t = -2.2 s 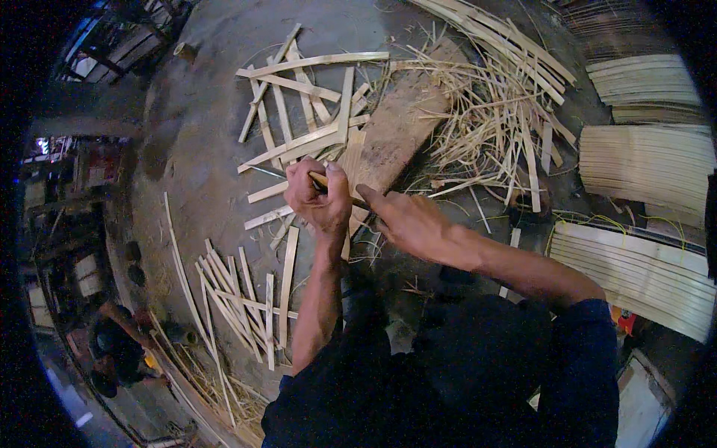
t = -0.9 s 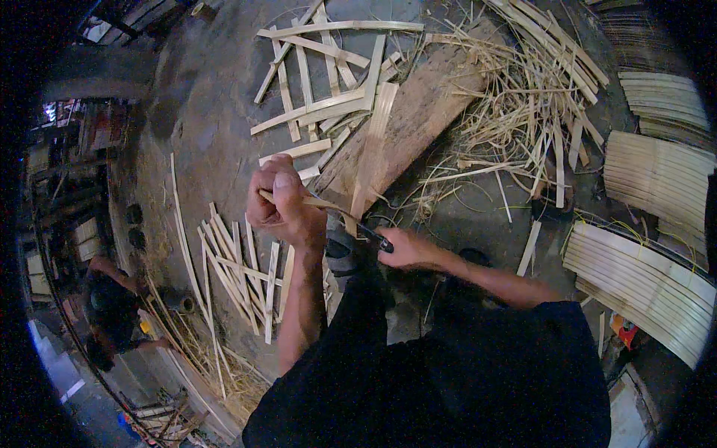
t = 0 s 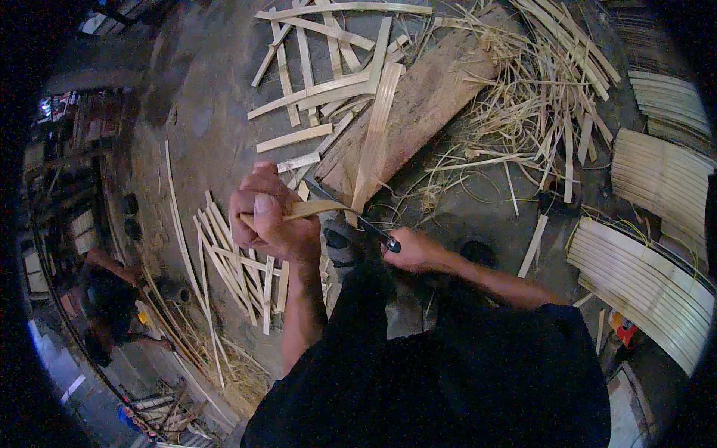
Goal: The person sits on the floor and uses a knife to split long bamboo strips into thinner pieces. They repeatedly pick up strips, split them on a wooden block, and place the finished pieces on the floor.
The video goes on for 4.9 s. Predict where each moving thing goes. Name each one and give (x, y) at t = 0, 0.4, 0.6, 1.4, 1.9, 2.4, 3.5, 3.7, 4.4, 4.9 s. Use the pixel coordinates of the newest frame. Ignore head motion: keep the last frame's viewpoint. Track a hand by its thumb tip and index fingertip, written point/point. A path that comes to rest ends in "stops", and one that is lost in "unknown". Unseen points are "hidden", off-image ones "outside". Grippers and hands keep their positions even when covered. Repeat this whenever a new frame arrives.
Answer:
long knife with dark handle: (364, 223) (374, 237) (376, 232) (392, 140) (399, 149) (387, 153) (445, 76) (438, 133) (435, 146) (354, 148)
flat bamboo strip: (308, 208) (308, 212) (352, 151) (329, 58) (353, 55) (331, 60) (229, 157) (229, 138) (268, 160) (274, 197)
thin pale bamboo strip: (378, 132) (385, 138) (377, 137) hidden hidden hidden (271, 156) (255, 162) (297, 94) (297, 94)
left hand: (265, 194)/(271, 208) (272, 186)/(274, 204) (355, 113)/(346, 108) outside/(314, 24) outside/(338, 22) (320, 6)/(313, 33) (205, 158)/(196, 149) (208, 136)/(200, 134) (247, 148)/(249, 129) (284, 178)/(303, 175)
right hand: (387, 251)/(390, 249) (392, 258)/(399, 257) (393, 257)/(399, 255) (424, 165)/(423, 158) (424, 177)/(426, 174) (422, 178)/(424, 172) (454, 145)/(462, 105) (454, 176)/(458, 136) (451, 210)/(461, 177) (388, 205)/(400, 187)

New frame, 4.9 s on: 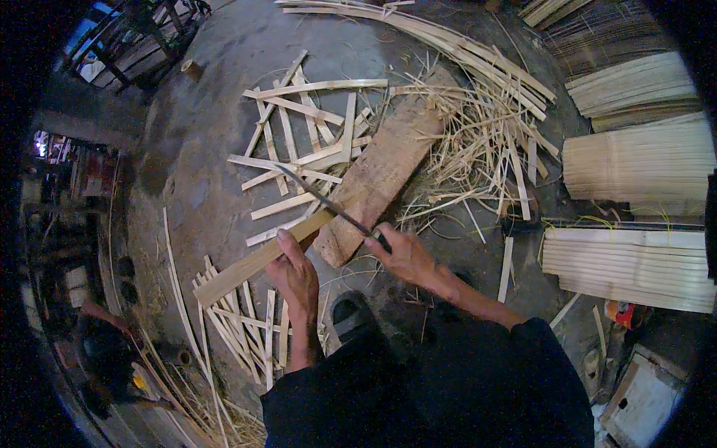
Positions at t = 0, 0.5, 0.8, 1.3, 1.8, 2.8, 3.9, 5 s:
long knife with dark handle: (334, 208) (357, 204) (382, 204) (386, 211) (402, 221) (391, 212) (432, 205) (366, 206)
flat bamboo strip: (274, 250) (277, 248) (277, 244) (216, 298) hidden hidden hidden hidden
thin pale bamboo strip: (285, 169) (285, 169) (285, 169) (285, 169) (281, 171) (492, 95) stops
flat bamboo strip: (303, 162) (303, 162) (303, 162) (303, 162) (303, 162) (296, 176) (302, 168) (320, 191)
left hand: (283, 232)/(296, 233) (284, 233)/(297, 235) (284, 230)/(296, 231) (225, 301)/(218, 294) (315, 182)/(303, 170) (269, 201)/(267, 192) (239, 156)/(251, 135) (218, 195)/(228, 185)
right hand: (366, 251)/(375, 236) (382, 253)/(390, 237) (398, 245)/(407, 237) (411, 242)/(415, 238) (413, 245)/(419, 239) (411, 252)/(420, 244) (434, 239)/(441, 225) (400, 245)/(403, 237)

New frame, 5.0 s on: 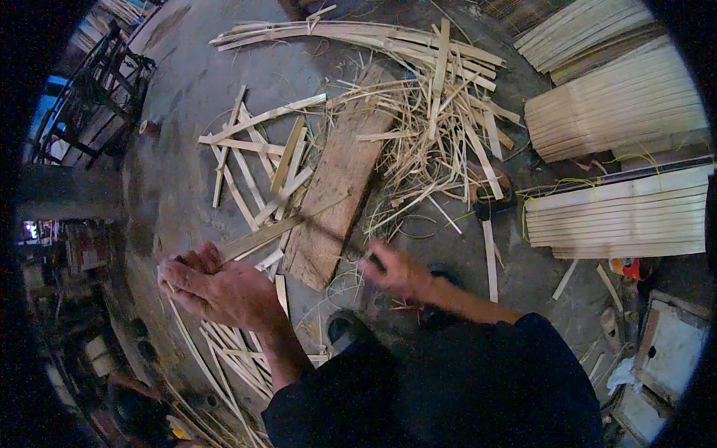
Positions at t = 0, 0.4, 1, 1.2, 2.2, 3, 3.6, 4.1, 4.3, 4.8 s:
long knife with dark handle: (325, 230) (359, 193) (355, 187) (320, 238) (307, 237) (364, 195) (365, 204) (359, 200) (299, 245) (360, 205)
flat bamboo strip: (263, 236) (272, 222) (260, 219) (267, 223) (256, 228) (207, 228) (242, 216) (263, 237) (264, 241) (260, 243)
left hand: (173, 267)/(181, 254) (169, 257)/(179, 250) (161, 256)/(178, 239) (171, 261)/(194, 250) (175, 281)/(181, 247) (213, 220)/(199, 209) (184, 213)/(201, 211) (189, 262)/(216, 257) (189, 260)/(213, 256) (189, 254)/(210, 247)
right hand: (365, 260)/(371, 250) (377, 235)/(383, 229) (385, 226)/(390, 226) (358, 262)/(362, 249) (350, 257)/(357, 245) (393, 226)/(395, 238) (387, 237)/(392, 238) (382, 241)/(388, 233) (361, 265)/(365, 252) (383, 241)/(389, 233)

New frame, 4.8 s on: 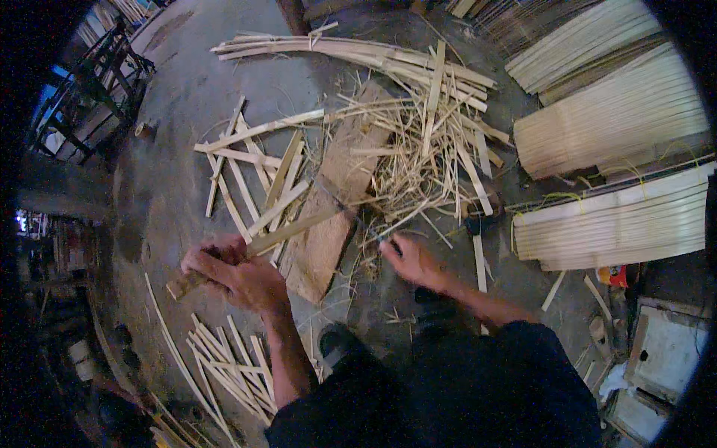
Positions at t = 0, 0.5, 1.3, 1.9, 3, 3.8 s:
long knife with dark handle: (354, 214) (287, 246) (361, 212) (376, 220) (382, 211) (385, 218)
flat bamboo strip: (227, 195) (227, 195) (227, 195) (227, 195) (222, 191) (240, 322)
left hand: (186, 252)/(208, 246) (185, 261)/(211, 249) (191, 258)/(216, 245) (194, 259)/(211, 250) (250, 217)/(240, 219) (260, 369)/(262, 367)
right hand: (377, 250)/(382, 243) (351, 281)/(353, 261) (380, 245)/(385, 234) (396, 246)/(404, 243) (410, 250)/(422, 241) (403, 251)/(412, 239)

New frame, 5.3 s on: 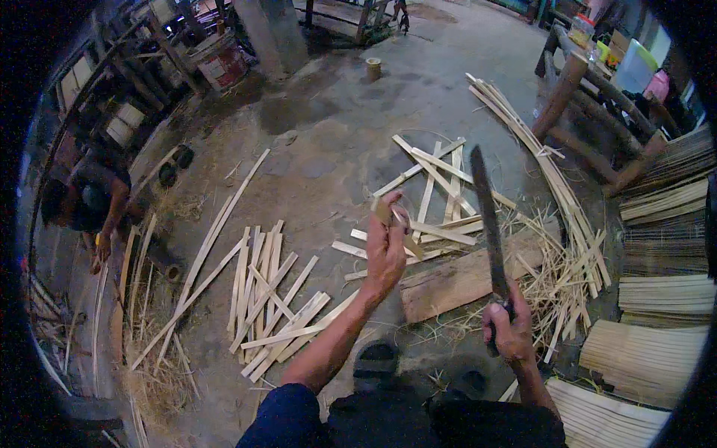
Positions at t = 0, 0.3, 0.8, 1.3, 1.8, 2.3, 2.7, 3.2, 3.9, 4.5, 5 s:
long knife with dark handle: (491, 235) (487, 225) (516, 239) (480, 302) (489, 299) (462, 267) (498, 292) (496, 305) (492, 298) (495, 300) (481, 292)
flat bamboo strip: (399, 216) (406, 209) (387, 228) (376, 267) stops
flat bamboo strip: (427, 193) (427, 193) (427, 193) (412, 173) (425, 223) (490, 267) (489, 255) (483, 250) (483, 245) (471, 249) (433, 223)
left hand: (400, 213)/(398, 191) (405, 212)/(411, 205) (406, 236)/(395, 227) (379, 202)/(372, 189) (368, 160)/(378, 155) (486, 232)/(484, 232) (490, 210)/(484, 221) (480, 208)/(482, 195) (475, 211)/(465, 198) (462, 219)/(449, 212) (464, 236)/(464, 234)
right hand: (497, 306)/(499, 289) (488, 299)/(492, 273) (506, 291)/(509, 276) (481, 337)/(485, 327) (483, 349)/(489, 343) (472, 328)/(473, 316) (488, 329)/(487, 329) (494, 331)/(491, 333) (486, 322)/(485, 319) (487, 321)/(483, 321) (482, 327)/(480, 330)

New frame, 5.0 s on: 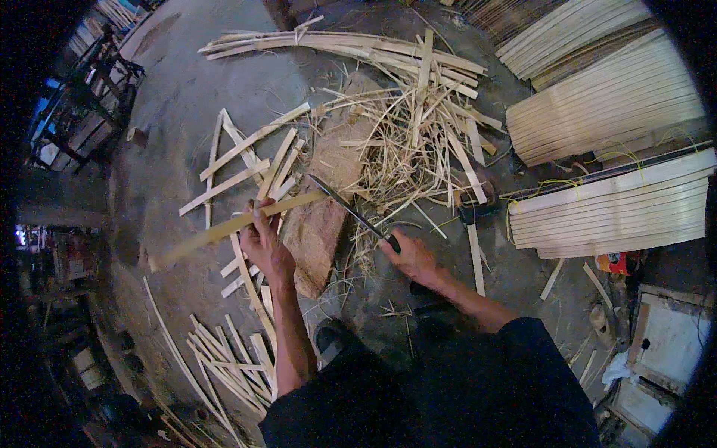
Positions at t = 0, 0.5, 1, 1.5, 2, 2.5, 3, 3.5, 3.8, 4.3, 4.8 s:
long knife with dark handle: (353, 212) (392, 193) (393, 216) (301, 225) (276, 240) (349, 183) (360, 214) (285, 224) (348, 206) (329, 218) (348, 196)
flat bamboo strip: (235, 225) (188, 190) (229, 209) (258, 222) (267, 227) (263, 215) (263, 213) (257, 213) (253, 203) (255, 217) (257, 251)
left hand: (259, 210)/(265, 202) (206, 202)/(212, 192) (167, 199)/(175, 187) (186, 247)/(212, 240) (190, 254)/(222, 251) (197, 238)/(218, 234) (203, 222)/(211, 210) (181, 228)/(208, 225) (182, 208)/(206, 211) (193, 232)/(207, 229) (174, 257)/(193, 249)
right hand: (382, 241)/(392, 238) (408, 225)/(406, 233) (404, 245)/(411, 232) (351, 279)/(349, 257) (346, 266)/(351, 246) (372, 230)/(377, 222) (371, 237)/(378, 228) (356, 255)/(356, 239) (371, 231)/(377, 224) (365, 235)/(370, 230) (387, 231)/(390, 203)

